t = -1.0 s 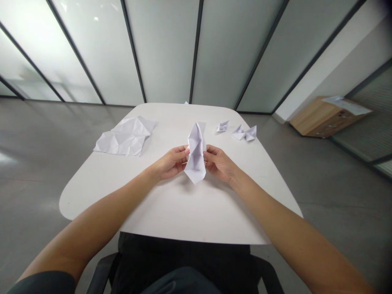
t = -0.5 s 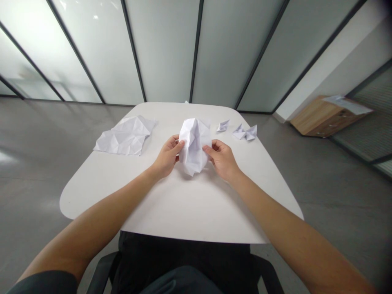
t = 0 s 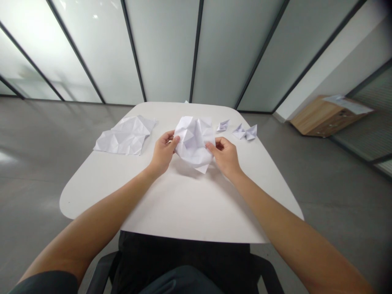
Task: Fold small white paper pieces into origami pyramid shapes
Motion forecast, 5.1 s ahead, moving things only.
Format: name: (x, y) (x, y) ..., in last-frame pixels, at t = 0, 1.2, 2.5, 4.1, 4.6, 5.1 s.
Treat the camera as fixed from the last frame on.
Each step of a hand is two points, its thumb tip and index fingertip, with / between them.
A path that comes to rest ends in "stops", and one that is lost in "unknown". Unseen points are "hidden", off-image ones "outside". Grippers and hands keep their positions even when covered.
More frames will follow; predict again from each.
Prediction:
creased white paper sheet: (195, 144) (189, 146) (193, 149) (192, 148) (180, 140) (123, 124)
left hand: (180, 137)/(180, 133) (168, 131)/(168, 129) (172, 130)/(169, 132) (167, 139)/(167, 138) (162, 131)/(162, 130) (119, 132)/(114, 126)

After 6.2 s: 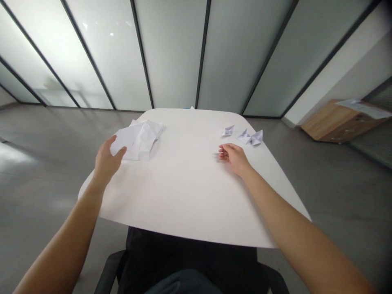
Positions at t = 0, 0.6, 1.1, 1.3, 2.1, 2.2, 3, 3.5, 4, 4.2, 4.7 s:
white origami paper boat: (228, 131) (228, 131) (228, 131) (228, 131) (228, 131) (228, 131) (226, 132) (219, 133) (206, 150) (206, 152) (206, 147)
left hand: (126, 148)/(118, 137) (154, 138)/(153, 131) (154, 134)/(155, 129) (160, 131)/(161, 124) (193, 154)/(194, 145) (200, 165)/(199, 151) (200, 161)/(203, 162) (196, 159)/(200, 159) (200, 157)/(203, 148) (203, 159)/(208, 154) (196, 149)/(193, 139)
right hand: (223, 146)/(221, 148) (221, 146)/(220, 149) (219, 146)/(218, 150) (219, 147)/(217, 150) (222, 147)/(221, 146) (221, 146)/(222, 142) (218, 134)/(230, 130) (215, 136)/(216, 136) (210, 147)/(213, 155) (209, 148)/(209, 152) (213, 149)/(210, 147)

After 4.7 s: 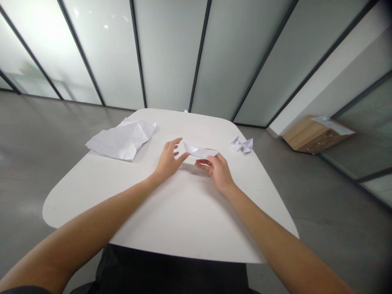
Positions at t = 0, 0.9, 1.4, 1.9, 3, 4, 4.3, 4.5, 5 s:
white origami paper boat: (199, 152) (191, 167) (192, 164) (194, 164) (197, 163) (196, 164) (200, 163) (200, 166) (200, 169)
left hand: (188, 154)/(186, 143) (187, 165)/(190, 165) (189, 165)/(189, 160) (193, 163)/(192, 161) (186, 161)/(196, 157) (193, 159)/(193, 160) (196, 165)/(193, 161) (197, 171)/(195, 162) (192, 168)/(197, 163)
right hand: (206, 155)/(203, 152) (197, 166)/(192, 165) (198, 161)/(197, 165) (197, 161)/(193, 160) (201, 156)/(198, 157) (201, 158)/(198, 156) (204, 157)/(202, 155) (203, 158)/(203, 154) (206, 155)/(202, 157)

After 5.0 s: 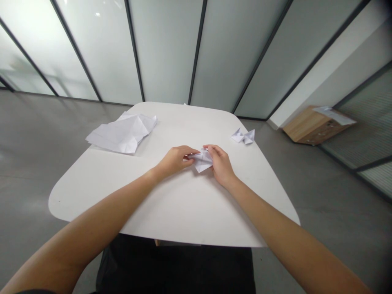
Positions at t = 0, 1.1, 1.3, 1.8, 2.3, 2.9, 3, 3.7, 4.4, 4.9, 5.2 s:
white origami paper boat: (202, 160) (199, 160) (199, 157) (195, 153) (203, 156) (203, 156) (204, 156) (201, 157) (201, 154) (197, 149) (196, 150)
left hand: (195, 160)/(200, 155) (196, 158)/(198, 155) (196, 153)/(197, 145) (194, 155)/(196, 149) (187, 155)/(201, 148) (195, 156)/(199, 145) (195, 156)/(199, 147) (195, 155)/(195, 143) (195, 156)/(194, 148) (188, 146)/(188, 143) (189, 146)/(188, 137)
right hand: (208, 146)/(204, 148) (202, 151)/(200, 151) (203, 150)/(203, 150) (202, 149)/(200, 153) (207, 145)/(198, 151) (208, 145)/(202, 148) (208, 145)/(204, 148) (207, 151)/(208, 140) (209, 151)/(207, 145) (201, 155)/(202, 148) (201, 154)/(201, 152)

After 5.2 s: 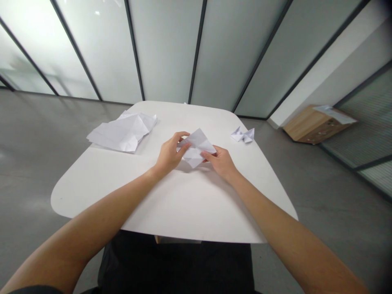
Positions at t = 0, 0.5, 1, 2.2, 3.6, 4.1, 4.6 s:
white origami paper boat: (196, 148) (198, 144) (190, 147) (199, 149) (196, 148) (196, 151) (196, 156)
left hand: (189, 144)/(187, 136) (191, 145)/(185, 134) (186, 148)/(184, 136) (190, 148)/(190, 140) (178, 153)/(182, 147) (186, 152)/(183, 156) (186, 158)/(194, 159)
right hand: (201, 152)/(200, 151) (202, 149)/(204, 149) (201, 149)/(196, 157) (206, 147)/(198, 153) (210, 154)/(210, 150) (209, 152)/(210, 153) (202, 155)/(201, 152)

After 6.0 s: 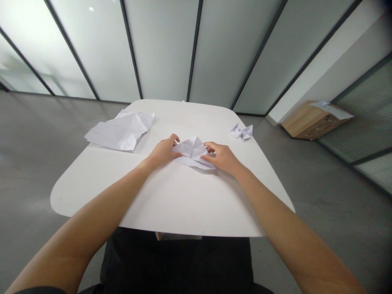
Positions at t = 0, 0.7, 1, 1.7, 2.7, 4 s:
white origami paper boat: (194, 152) (195, 140) (196, 140) (194, 151) (197, 145) (195, 161)
left hand: (181, 155)/(180, 144) (182, 136)/(180, 130) (187, 145)/(187, 134) (192, 146)/(187, 140) (187, 142)/(184, 142) (190, 157)/(187, 143)
right hand: (201, 158)/(201, 147) (209, 145)/(213, 135) (210, 143)/(212, 139) (194, 151)/(196, 149) (208, 144)/(215, 150) (198, 158)/(201, 160)

